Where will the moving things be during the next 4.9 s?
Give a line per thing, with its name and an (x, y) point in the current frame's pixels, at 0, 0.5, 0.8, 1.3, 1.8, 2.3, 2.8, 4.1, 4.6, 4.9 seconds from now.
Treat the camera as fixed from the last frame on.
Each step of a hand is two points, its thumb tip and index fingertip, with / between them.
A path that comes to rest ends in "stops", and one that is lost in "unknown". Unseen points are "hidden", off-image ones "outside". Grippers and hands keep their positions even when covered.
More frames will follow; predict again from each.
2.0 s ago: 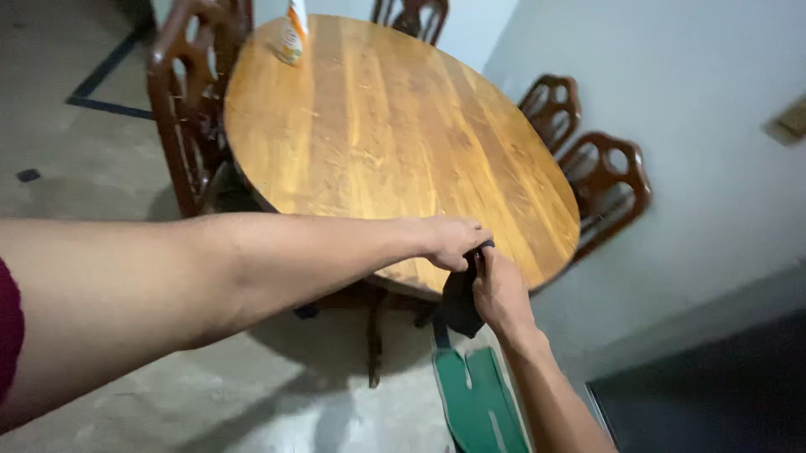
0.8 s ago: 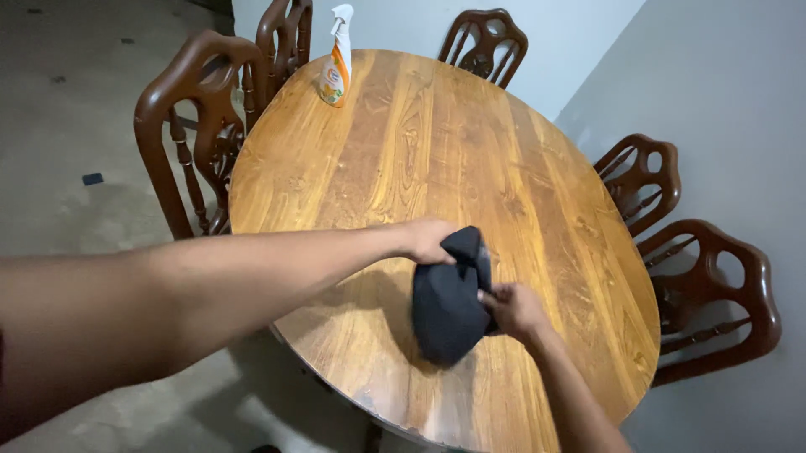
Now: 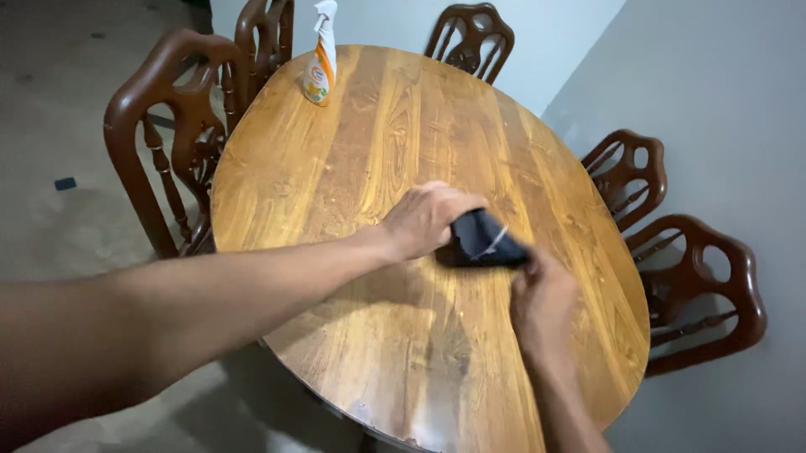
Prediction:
black cleaning cloth: (481, 242) (445, 287) (460, 298) (440, 303) (453, 295) (467, 242) (463, 236) (318, 259) (287, 166) (277, 128)
left hand: (450, 227)/(468, 223) (436, 257)/(433, 266) (442, 251)/(441, 255) (388, 300)/(411, 298) (428, 320)/(435, 298) (445, 265)/(450, 244) (447, 250)/(451, 234) (295, 296)/(294, 262) (268, 190)/(265, 168) (263, 151)/(258, 133)
right hand: (509, 284)/(501, 276) (491, 299)/(484, 308) (489, 310)/(482, 311) (458, 351)/(469, 324) (428, 317)/(443, 294) (449, 258)/(460, 243) (447, 247)/(457, 232) (300, 295)/(308, 262) (271, 192)/(276, 170) (263, 154)/(267, 135)

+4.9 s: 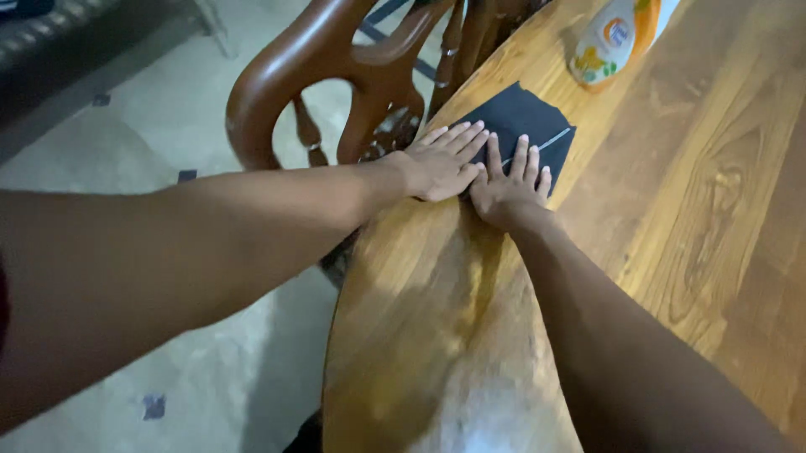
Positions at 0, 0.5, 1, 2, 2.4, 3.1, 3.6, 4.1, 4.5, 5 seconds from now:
black cleaning cloth: (516, 130) (459, 153) (410, 305) outside outside outside outside outside outside outside
left hand: (479, 167)/(484, 130) (416, 198)/(421, 158) (362, 358)/(371, 299) outside/(348, 438) outside outside outside outside outside outside
right hand: (477, 168)/(495, 134) (419, 191)/(436, 155) (366, 354)/(385, 298) outside/(365, 449) outside outside outside outside outside outside

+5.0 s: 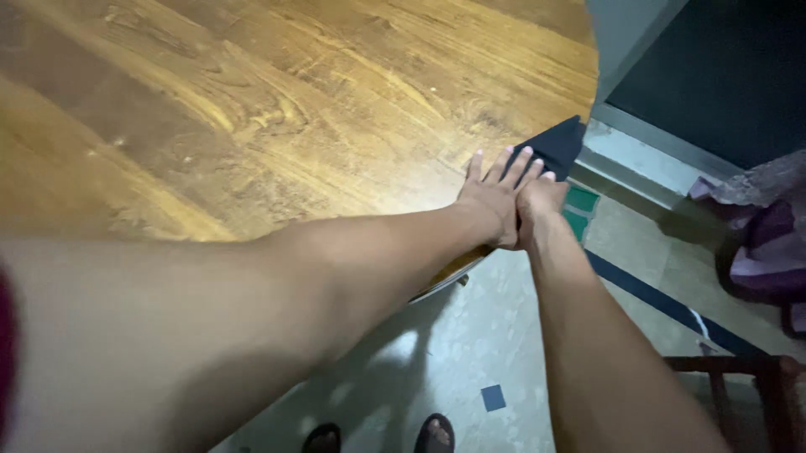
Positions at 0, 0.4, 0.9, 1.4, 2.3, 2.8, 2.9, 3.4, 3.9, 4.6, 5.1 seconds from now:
black cleaning cloth: (544, 156) (568, 130) (580, 118) (586, 107) (597, 78) (590, 63) (590, 58) (592, 48) (592, 39) (587, 11) (584, 7)
left hand: (530, 238)/(543, 165) (563, 217)/(568, 144) (579, 197)/(577, 128) (585, 185)/(582, 117) (600, 157)/(591, 86) (602, 137)/(590, 70) (604, 129)/(595, 67) (613, 113)/(593, 54) (618, 101)/(599, 45) (616, 74)/(590, 14) (620, 59)/(595, 9)
right hand: (549, 179)/(554, 181) (563, 154)/(564, 159) (571, 139)/(578, 143) (580, 125)/(577, 132) (592, 100)/(589, 106) (580, 80)/(581, 91) (581, 77)/(577, 85) (590, 61)/(576, 62) (588, 57)/(581, 67) (576, 30)/(571, 38) (578, 25)/(562, 38)

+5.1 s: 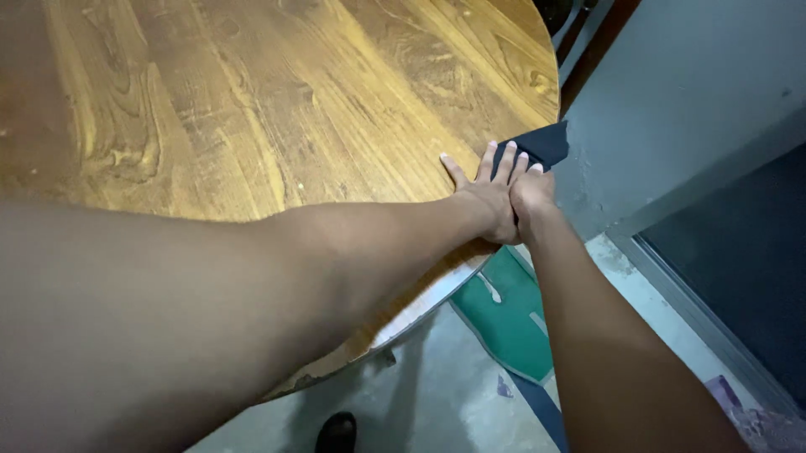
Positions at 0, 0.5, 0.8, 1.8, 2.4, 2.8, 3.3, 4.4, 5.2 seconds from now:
black cleaning cloth: (533, 150) (539, 132) (525, 140) (515, 150) (538, 107) (543, 79) (543, 88) (530, 4) outside
left hand: (530, 235)/(531, 160) (541, 228)/(535, 140) (515, 210)/(510, 136) (466, 154)/(495, 128) (485, 151)/(515, 102) (494, 137)/(505, 87) (492, 135)/(506, 83) (501, 38)/(513, 14) outside
right hand: (533, 165)/(522, 169) (540, 146)/(527, 149) (528, 143)/(547, 143) (514, 162)/(547, 136) (549, 108)/(577, 88) (550, 81)/(576, 57) (551, 89)/(571, 69) outside outside

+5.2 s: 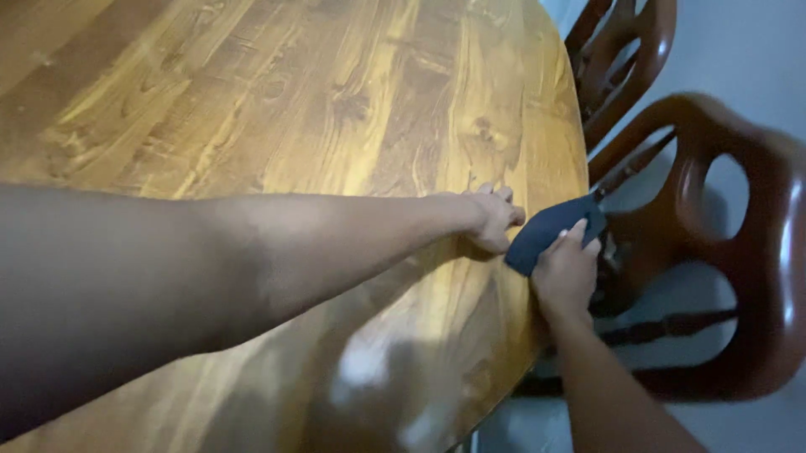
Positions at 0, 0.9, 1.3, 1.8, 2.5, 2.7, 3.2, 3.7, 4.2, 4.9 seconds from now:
black cleaning cloth: (553, 233) (551, 189) (552, 128) (553, 84) outside outside (642, 45) (630, 42) (614, 48) (593, 56)
left hand: (511, 257)/(520, 223) (523, 189)/(525, 162) (519, 132)/(515, 115) (527, 88)/(523, 71) (572, 65)/(573, 38) (591, 64)/(600, 45) (631, 14)/(633, 9) (595, 75)/(602, 74) (556, 88)/(554, 91) (550, 89)/(552, 75)
right hand: (561, 231)/(586, 220) (522, 184)/(546, 165) (525, 130)/(536, 106) (547, 80)/(543, 70) outside (613, 62)/(626, 44) (658, 23)/(645, 7) (647, 53)/(643, 54) (605, 121)/(599, 113) (609, 83)/(619, 73)

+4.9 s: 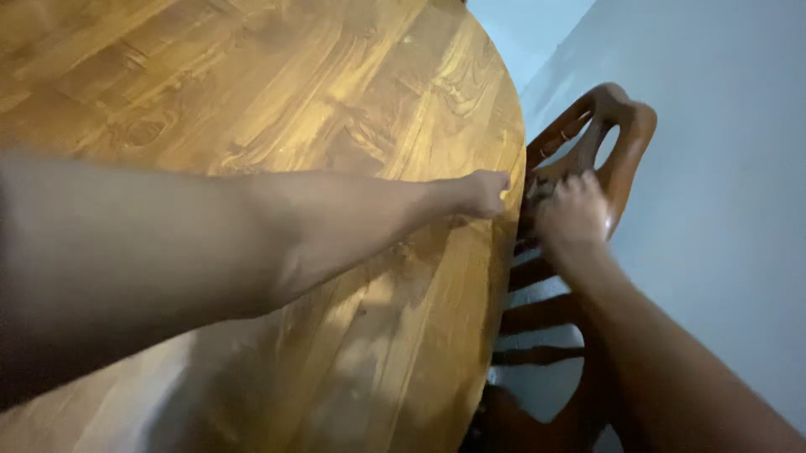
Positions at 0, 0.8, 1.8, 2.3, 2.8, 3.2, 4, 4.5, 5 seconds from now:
black cleaning cloth: (544, 195) (615, 108) (608, 111) (586, 157) (591, 145) (567, 173) (592, 220) (536, 280) (356, 294)
left hand: (497, 205)/(505, 186) (489, 192)/(501, 174) (476, 204)/(474, 195) (494, 190)/(496, 183) (509, 195)/(515, 163) (517, 184)/(515, 166) (467, 269)/(480, 255) (447, 334)/(468, 299) (300, 333)/(315, 280)
right hand: (553, 231)/(566, 222) (595, 130)/(599, 114) (551, 167)/(569, 147) (545, 169)/(545, 165) (547, 159)/(552, 148) (521, 183)/(524, 180) (562, 262)/(561, 254) (556, 287)/(535, 272) (336, 305)/(352, 266)

